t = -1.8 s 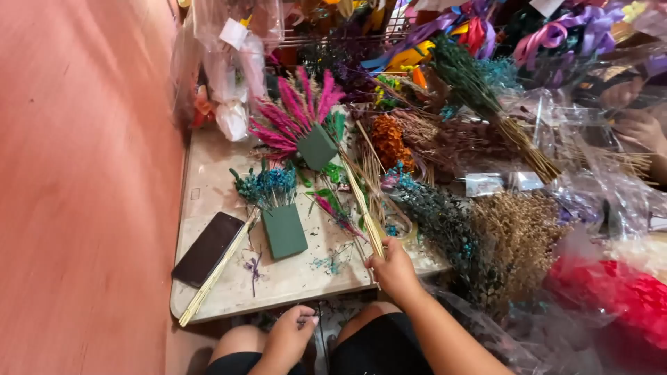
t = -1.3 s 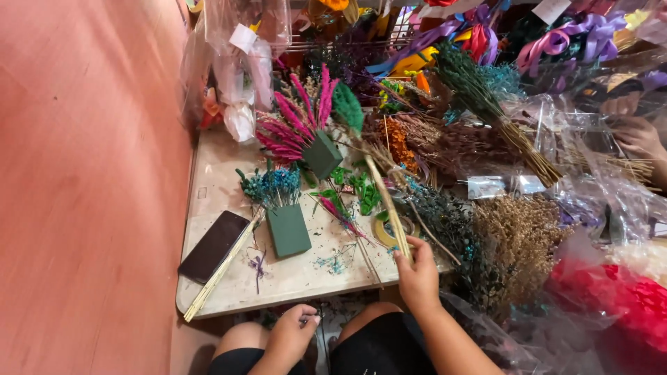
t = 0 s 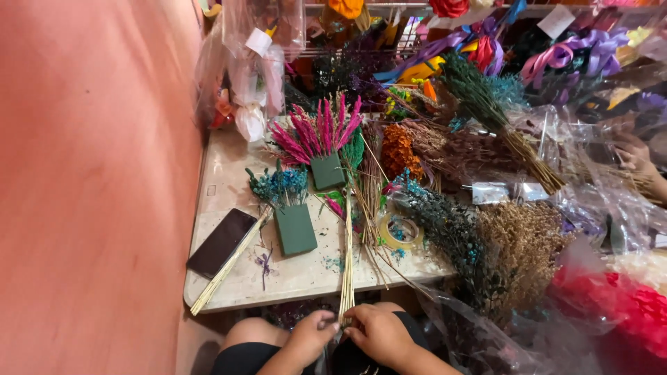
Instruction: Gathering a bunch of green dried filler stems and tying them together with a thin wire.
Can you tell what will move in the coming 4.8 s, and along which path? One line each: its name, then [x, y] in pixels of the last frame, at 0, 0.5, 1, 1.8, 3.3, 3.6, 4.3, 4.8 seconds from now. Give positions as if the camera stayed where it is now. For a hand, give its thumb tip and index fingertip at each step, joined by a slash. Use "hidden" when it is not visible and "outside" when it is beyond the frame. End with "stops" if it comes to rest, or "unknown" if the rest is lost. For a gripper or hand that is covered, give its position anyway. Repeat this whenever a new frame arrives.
bunch of green dried filler stems: [349, 216] [347, 212] [348, 209] [341, 202] hidden hidden [374, 182] [366, 192]
bundle of bare brown stalks: [370, 196] [370, 196] [370, 196] [355, 171] [383, 155] [385, 188] stops
left hand: [338, 325]/[334, 315] [337, 328]/[335, 321] [338, 316]/[332, 307] [353, 271]/[353, 276] unknown
right hand: [349, 332]/[346, 317] [351, 327]/[348, 314] [350, 314]/[345, 304] [357, 195]/[357, 191] [384, 188]/[389, 177] [386, 170]/[396, 156] [350, 241]/[332, 232] [385, 232]/[379, 211]

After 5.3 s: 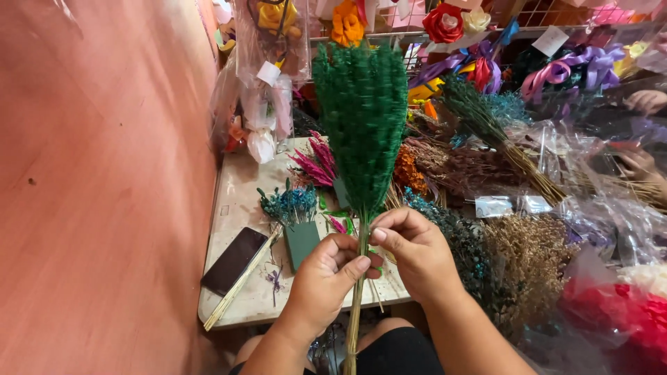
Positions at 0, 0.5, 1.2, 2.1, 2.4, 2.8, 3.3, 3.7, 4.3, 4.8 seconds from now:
bunch of green dried filler stems: [365, 214] [369, 224] [357, 220] [322, 218] [337, 219] [370, 232] [400, 232] [384, 232] [366, 231] [352, 228]
green dried sprig: hidden hidden hidden hidden hidden hidden hidden hidden [454, 157] [437, 142]
left hand: [365, 257]/[359, 251] [363, 248]/[373, 247] [353, 244]/[367, 242] [329, 243]/[342, 237] [339, 243]/[354, 232] [374, 256]/[366, 246] [386, 266]/[392, 256] [372, 262]/[379, 258] [372, 263]/[368, 261] [363, 260]/[360, 255]
right hand: [377, 234]/[380, 231] [388, 242]/[397, 246] [383, 265]/[392, 268] [409, 279]/[418, 255] [407, 275]/[407, 270] [391, 271]/[394, 258] [402, 247]/[408, 247] [389, 251]/[393, 255] [384, 254]/[387, 255] [389, 274]/[389, 266]

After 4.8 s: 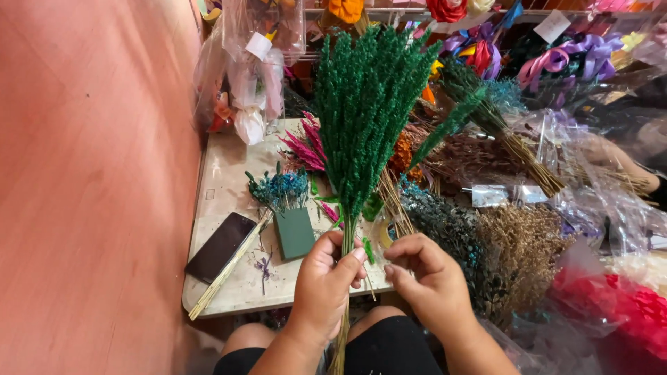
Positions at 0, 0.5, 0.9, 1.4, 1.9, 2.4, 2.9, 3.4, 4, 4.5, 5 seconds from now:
bunch of green dried filler stems: [350, 217] [325, 214] [339, 217] [350, 222] [361, 223] [358, 218] [362, 219] [360, 218] [364, 224] [368, 227] [351, 225]
green dried sprig: [446, 127] [410, 125] [420, 135] [426, 139] [465, 163] [439, 170] [417, 176] hidden hidden hidden [417, 175]
left hand: [361, 252]/[358, 246] [336, 252]/[335, 246] [349, 253]/[347, 248] [361, 251]/[360, 248] [374, 243]/[374, 239] [369, 242]/[371, 235] [362, 238]/[366, 227] [363, 239]/[360, 229] [363, 241]/[357, 230] [372, 248]/[359, 234] [359, 243]/[354, 229]
right hand: [388, 267]/[388, 257] [329, 297]/[328, 299] [346, 295]/[345, 293] [376, 246]/[362, 229] [382, 243]/[370, 231] [407, 215]/[398, 209] [394, 258]/[391, 252] [376, 251]/[376, 244] [366, 250]/[365, 247] [374, 251]/[370, 253] [370, 255]/[370, 260]

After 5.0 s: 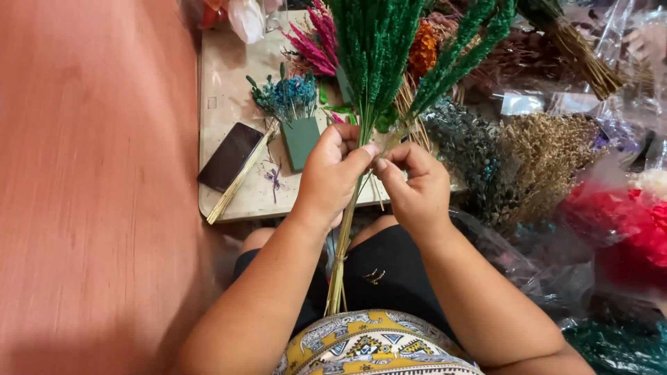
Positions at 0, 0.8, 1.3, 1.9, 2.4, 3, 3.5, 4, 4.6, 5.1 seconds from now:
bunch of green dried filler stems: [366, 130] [360, 136] [364, 129] [360, 135] [365, 138] [367, 137] [365, 139] [359, 140] [352, 131] [360, 131]
green dried sprig: [448, 68] [444, 75] [442, 20] [428, 78] [448, 70] [463, 68] [454, 78] [466, 70] [436, 128] [447, 97]
left hand: [374, 149]/[369, 134] [382, 160]/[377, 153] [383, 155]/[379, 151] [379, 161]/[376, 158] [384, 171]/[378, 159] [387, 173]/[377, 161] [385, 171]/[375, 159] [379, 172]/[370, 156] [359, 168]/[340, 133] [371, 159]/[370, 142]
right hand: [385, 163]/[384, 167] [376, 169]/[376, 177] [381, 169]/[384, 164] [386, 154]/[371, 149] [392, 157]/[380, 150] [395, 179]/[381, 169] [392, 176]/[381, 168] [390, 178]/[379, 169] [379, 154]/[374, 154] [404, 137]/[396, 133]

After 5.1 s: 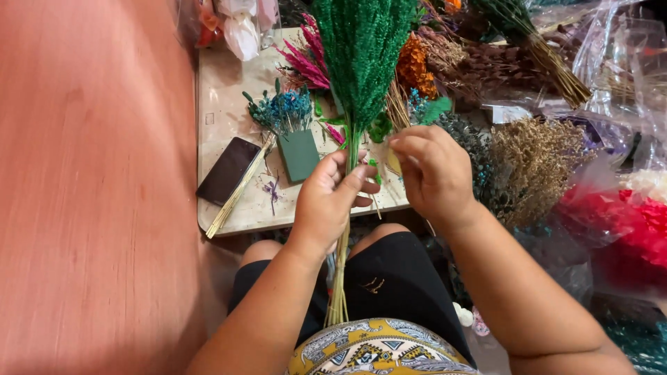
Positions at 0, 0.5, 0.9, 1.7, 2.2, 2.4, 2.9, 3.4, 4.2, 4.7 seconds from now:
bunch of green dried filler stems: [353, 144] [354, 147] [358, 146] [353, 144] [340, 141] [331, 143] [342, 144] [341, 144] [318, 140] [322, 138]
green dried sprig: hidden hidden hidden hidden hidden hidden hidden hidden [373, 89] [328, 138]
left hand: [365, 170]/[364, 153] [351, 165]/[360, 159] [346, 164]/[353, 157] [352, 161]/[362, 161] [362, 163]/[353, 159] [354, 162]/[344, 157] [353, 180]/[349, 160] [350, 179]/[335, 159] [332, 177]/[312, 150] [335, 173]/[323, 154]
right hand: [395, 148]/[387, 145] [370, 160]/[352, 154] [369, 157]/[365, 160] [362, 160]/[374, 167] [371, 164]/[363, 159] [373, 172]/[364, 162] [365, 167]/[361, 160] [356, 178]/[352, 172] [359, 155]/[359, 154] [367, 196]/[361, 183]

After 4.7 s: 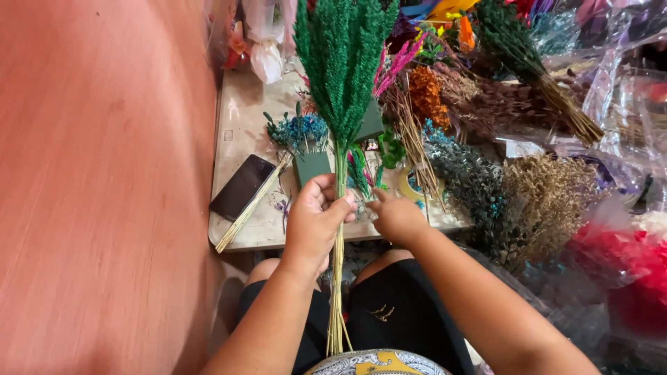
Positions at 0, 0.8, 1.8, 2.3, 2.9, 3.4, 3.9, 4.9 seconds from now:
bunch of green dried filler stems: [341, 161] [378, 165] [361, 164] [362, 166] [362, 159] [359, 160] [377, 168] [381, 171]
green dried sprig: hidden hidden [476, 106] [445, 98] [485, 151] [390, 130] [361, 151] [361, 151]
left hand: [351, 196]/[340, 177] [383, 202]/[367, 186] [381, 197]/[368, 189] [381, 194]/[369, 190] [383, 185]/[365, 183] [375, 189]/[363, 177] [372, 182]/[380, 175] [395, 196]/[388, 191]
right hand: [377, 221]/[372, 208] [384, 180]/[386, 178] [395, 183]/[401, 176] [394, 198]/[385, 186] [390, 192]/[385, 189] [382, 189]/[374, 186] [396, 165]/[396, 154] [393, 177]/[396, 179]

